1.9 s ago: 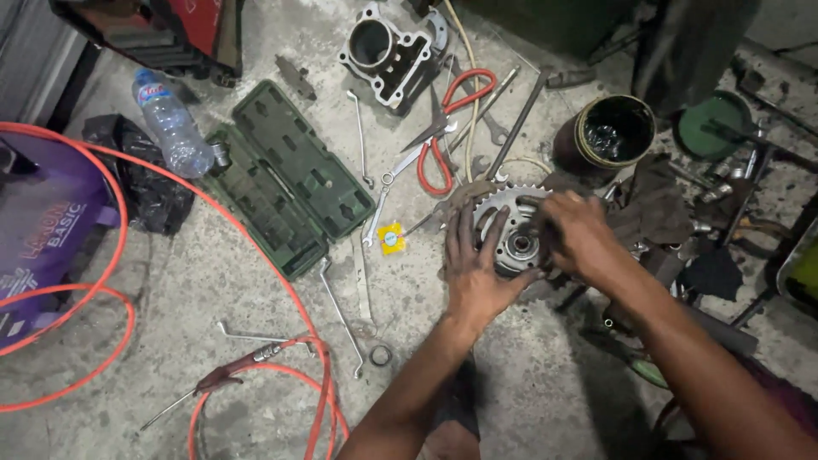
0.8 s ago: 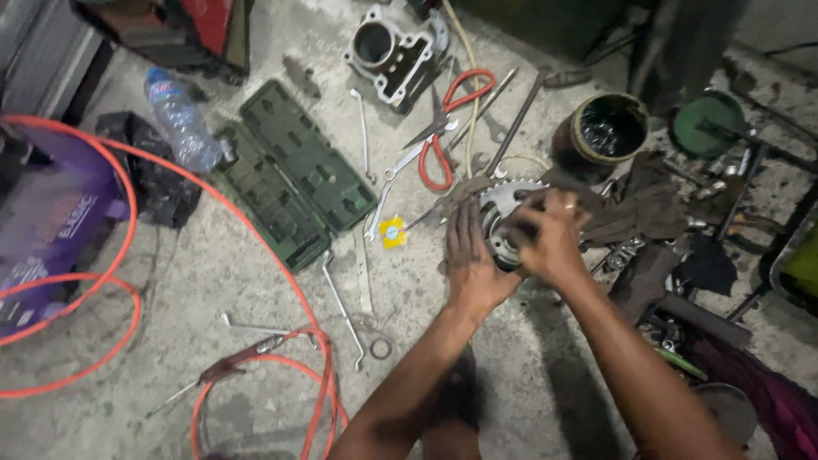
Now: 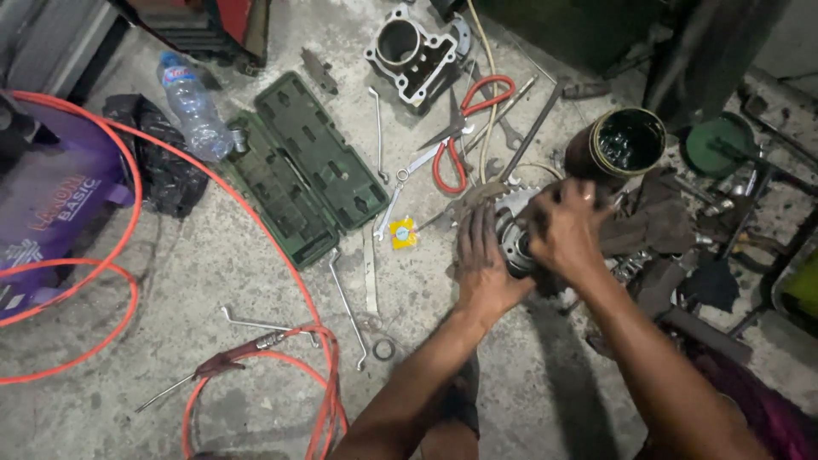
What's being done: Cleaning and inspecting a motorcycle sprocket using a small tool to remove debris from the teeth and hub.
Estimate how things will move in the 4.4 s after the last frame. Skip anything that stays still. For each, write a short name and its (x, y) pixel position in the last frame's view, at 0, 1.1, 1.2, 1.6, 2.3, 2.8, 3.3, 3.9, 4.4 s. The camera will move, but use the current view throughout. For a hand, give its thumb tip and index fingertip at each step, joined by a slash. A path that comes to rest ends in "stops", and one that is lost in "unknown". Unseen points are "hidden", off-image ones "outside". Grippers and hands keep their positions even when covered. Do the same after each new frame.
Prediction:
silver motorcycle sprocket with hub: (524, 243) (520, 246) (534, 250) (536, 259) (520, 265) (522, 265) (524, 265) (523, 266) (527, 253)
small dark-handled screwdriver: hidden (666, 284) (669, 296) hidden hidden (554, 228) (559, 231) (559, 236) (640, 263)
left hand: (530, 271)/(495, 207) (490, 239)/(490, 198) (529, 238)/(508, 196) (556, 273)/(478, 233) (551, 274)/(471, 232) (550, 271)/(475, 237) (548, 273)/(474, 235) (549, 273)/(473, 236) (471, 278)/(423, 251)
right hand: (536, 236)/(539, 211) (688, 300)/(703, 296) (680, 328)/(704, 326) (658, 271)/(658, 261) (564, 254)/(555, 246) (559, 257)/(543, 250) (556, 260)/(546, 253) (553, 261)/(539, 251) (652, 278)/(650, 253)

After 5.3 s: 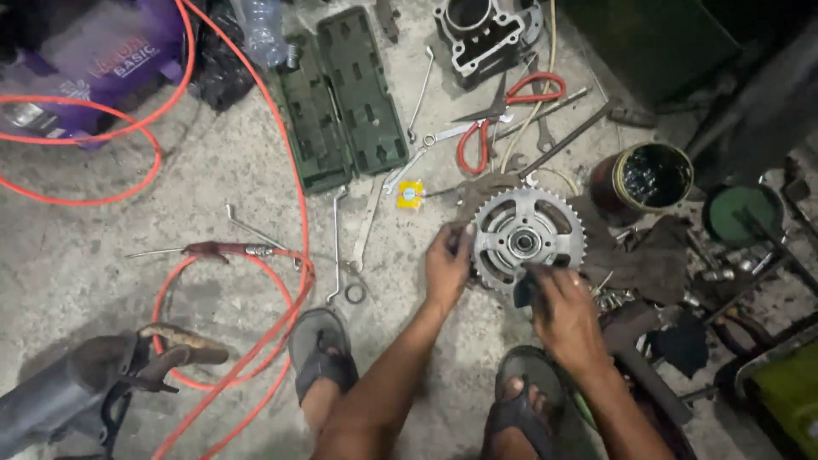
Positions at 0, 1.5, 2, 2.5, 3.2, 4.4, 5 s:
small dark cloth scrap: (527, 289) (501, 246) (497, 246) (508, 204) (541, 287) (576, 265) (463, 347)
left hand: (473, 229)/(470, 234) (475, 249)/(468, 237) stops
right hand: (532, 291)/(528, 272) (517, 231)/(519, 216) (496, 239)/(495, 233) (537, 224)/(539, 192) (533, 321)/(539, 294) (589, 294)/(598, 283) (487, 352)/(484, 330)

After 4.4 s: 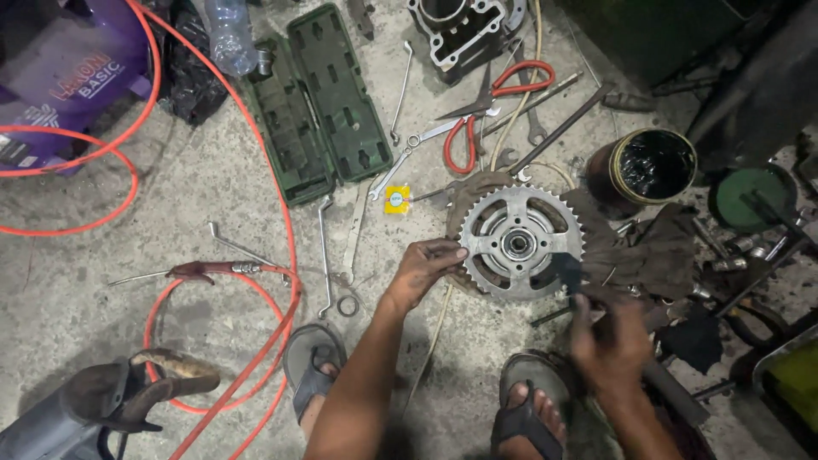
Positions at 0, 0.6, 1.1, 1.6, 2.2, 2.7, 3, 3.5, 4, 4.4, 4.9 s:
silver motorcycle sprocket with hub: (520, 243) (522, 243) (521, 243) (521, 244) (525, 245) (524, 240) (526, 242) (526, 238) (541, 234) (535, 234) (534, 239)
small dark cloth scrap: (566, 272) (459, 362) (478, 296) (483, 287) (507, 310) (522, 322) (557, 306) (606, 275) hidden hidden hidden
left hand: (462, 256)/(464, 251) (461, 256)/(463, 250) (461, 255)/(463, 250) (461, 256)/(463, 249) (464, 255)/(465, 248) (463, 251)/(466, 246) (468, 252)/(469, 249) (439, 219)/(458, 234) (580, 245)/(542, 197) (596, 247)/(542, 188) (592, 251)/(541, 195)
right hand: (582, 302)/(590, 291) (483, 367)/(479, 344) (488, 319)/(494, 309) (488, 300)/(488, 297) (512, 326)/(524, 304) (530, 331)/(538, 313) (547, 305)/(552, 295) (572, 279)/(584, 261) (600, 234)/(595, 222) (610, 265)/(612, 250) (571, 303)/(591, 274)

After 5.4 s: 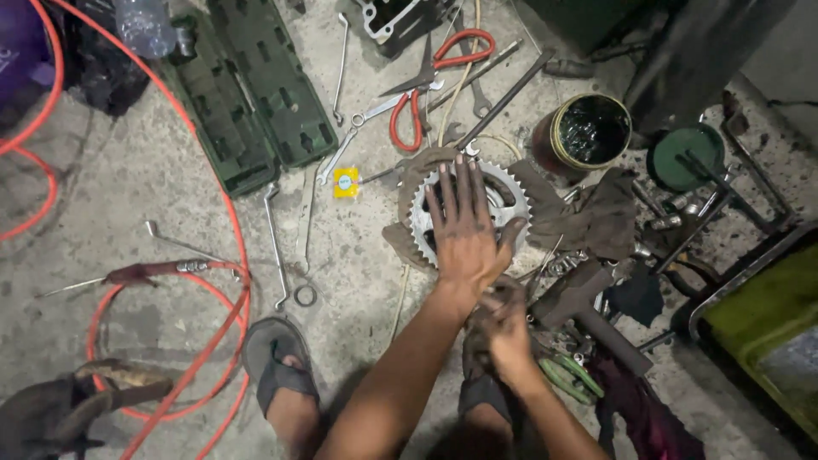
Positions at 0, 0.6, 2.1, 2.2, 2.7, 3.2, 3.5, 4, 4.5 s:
silver motorcycle sprocket with hub: (469, 216) (465, 223) (453, 229) (454, 229) (457, 227) (458, 226) (457, 227) (459, 227) (466, 230)
small dark-handled screwdriver: hidden (544, 275) (477, 208) (482, 205) (489, 207) (499, 202) (499, 206) (482, 207) (455, 214)
left hand: (523, 217)/(475, 167) (388, 234)/(347, 203) (471, 275)/(438, 224) (470, 274)/(438, 224) (472, 275)/(439, 223) (474, 274)/(441, 221) (472, 272)/(441, 221) (473, 275)/(442, 222) (473, 281)/(445, 229)
right hand: (476, 323)/(497, 283) (535, 305)/(561, 280) (466, 220)/(471, 211) (486, 209)/(484, 206) (475, 212)/(481, 203) (495, 207)/(495, 198) (493, 213)/(493, 205) (475, 223)/(476, 209) (480, 238)/(467, 217)

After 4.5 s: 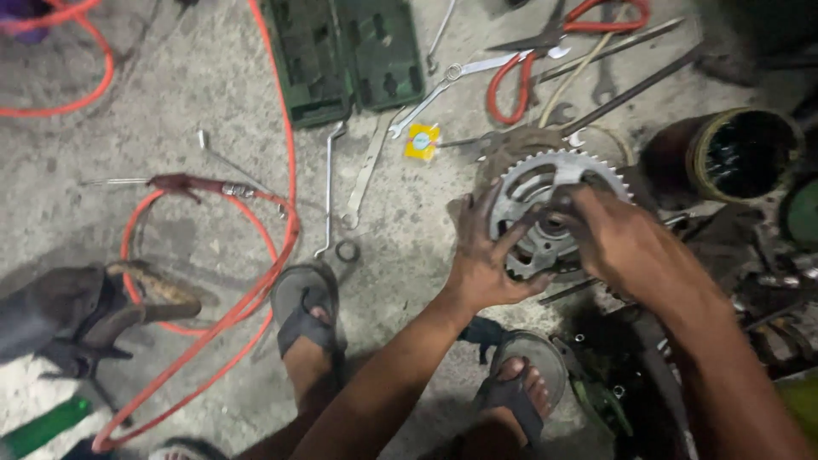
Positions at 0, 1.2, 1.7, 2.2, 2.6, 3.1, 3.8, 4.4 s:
small dark-handled screwdriver: (565, 202) (639, 254) (691, 274) (705, 350) (684, 329) (711, 285) (707, 266) (707, 266)
small dark cloth scrap: (483, 333) (483, 333) (483, 333) (554, 321) (631, 316) (617, 302) (577, 209) (579, 199)
left hand: (549, 276)/(539, 212) (552, 275)/(539, 211) (496, 262)/(463, 216) (532, 333)/(544, 329) (603, 333)/(617, 302) (594, 308)/(595, 289) (553, 222)/(568, 200) (552, 221)/(567, 204)
right hand: (578, 235)/(571, 206) (631, 245)/(643, 249) (714, 278)/(720, 282) (675, 336)/(694, 341) (644, 326)/(669, 321) (674, 316)/(724, 299) (562, 217)/(573, 214) (569, 217)/(568, 209)

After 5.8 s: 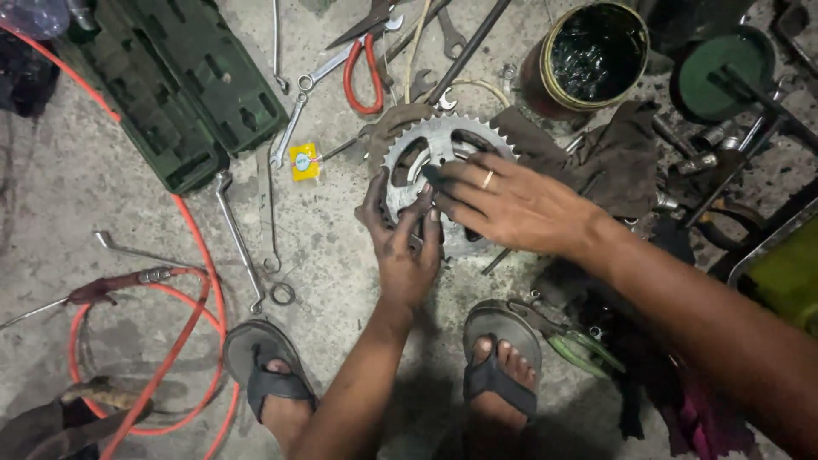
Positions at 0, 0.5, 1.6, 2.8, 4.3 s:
small dark cloth scrap: (436, 178) (458, 186) (455, 205) hidden (440, 189)
left hand: (433, 209)/(434, 185) (431, 216)/(432, 194) (434, 214)/(430, 195) (438, 221)/(433, 199) (437, 216)/(404, 183)
right hand: (452, 205)/(452, 204) (480, 223)/(449, 197) (445, 208)/(449, 188) (441, 212)/(438, 193) (448, 194)/(441, 185)

